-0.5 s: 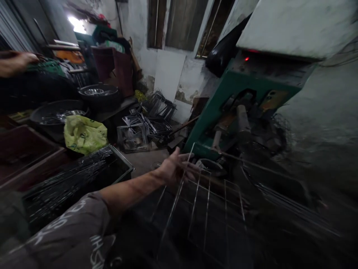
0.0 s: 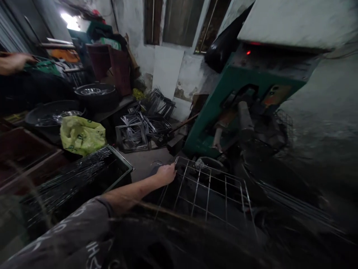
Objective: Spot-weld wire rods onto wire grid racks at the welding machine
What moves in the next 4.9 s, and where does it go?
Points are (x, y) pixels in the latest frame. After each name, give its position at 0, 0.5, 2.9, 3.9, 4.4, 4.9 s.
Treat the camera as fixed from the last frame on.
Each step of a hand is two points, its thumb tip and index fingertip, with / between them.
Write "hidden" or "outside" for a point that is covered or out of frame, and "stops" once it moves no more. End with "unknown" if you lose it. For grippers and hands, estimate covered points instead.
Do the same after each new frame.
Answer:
wire grid rack: (202, 202) (201, 210) (202, 207) (199, 197) stops
left hand: (175, 171)/(174, 165) (173, 170)/(172, 166) (185, 159)/(183, 159) unknown

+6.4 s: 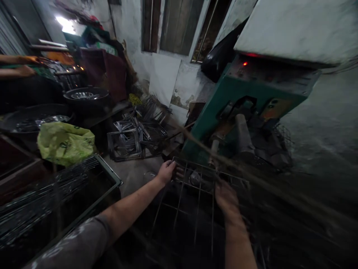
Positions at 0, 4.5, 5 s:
wire grid rack: (201, 202) (203, 234) (200, 221)
small bent wire bracket: hidden (219, 198) (202, 183)
left hand: (178, 161)/(176, 165) (182, 190)/(183, 196) (180, 189)/(180, 194)
right hand: (217, 183)/(214, 183) (239, 204)/(236, 202) (218, 191)/(217, 190)

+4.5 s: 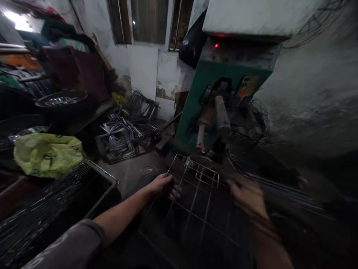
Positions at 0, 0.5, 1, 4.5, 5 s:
wire grid rack: (196, 209) (193, 199) (196, 196) hidden hidden
small bent wire bracket: (206, 176) (191, 166) (193, 163) hidden hidden
right hand: (225, 177)/(223, 176) (207, 170)/(206, 169) (209, 170)/(206, 169) unknown

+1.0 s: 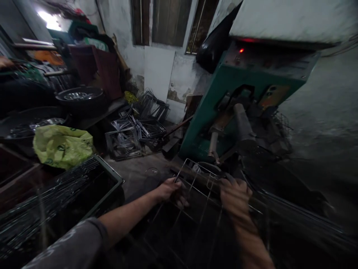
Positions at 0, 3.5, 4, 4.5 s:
wire grid rack: (207, 209) hidden hidden (198, 230)
small bent wire bracket: (206, 173) hidden hidden (213, 188)

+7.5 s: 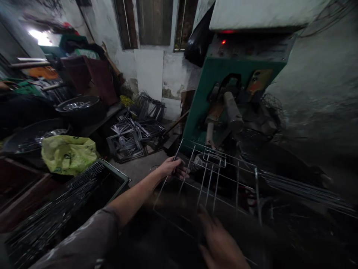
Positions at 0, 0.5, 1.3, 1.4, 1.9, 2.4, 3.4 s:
wire grid rack: (210, 191) (214, 177) (211, 174) (211, 174) (214, 172) (216, 165) (200, 131)
straight wire rod: (216, 187) (219, 173) (217, 170) (217, 170) (218, 168) (214, 159) (206, 128)
small bent wire bracket: (214, 158) (217, 146) (214, 144) (214, 144) (215, 142) (212, 136) (197, 114)
left hand: (182, 159)/(183, 163) (185, 148)/(186, 152) (186, 147)/(187, 151) (186, 147)/(186, 150) (186, 147)/(187, 150) (186, 140)/(187, 143) (180, 123)/(183, 123)
right hand: (207, 244)/(196, 216) (209, 221)/(202, 198) (210, 214)/(201, 193) (211, 214)/(202, 192) (212, 213)/(203, 192) (218, 199)/(210, 179) (220, 149)/(221, 144)

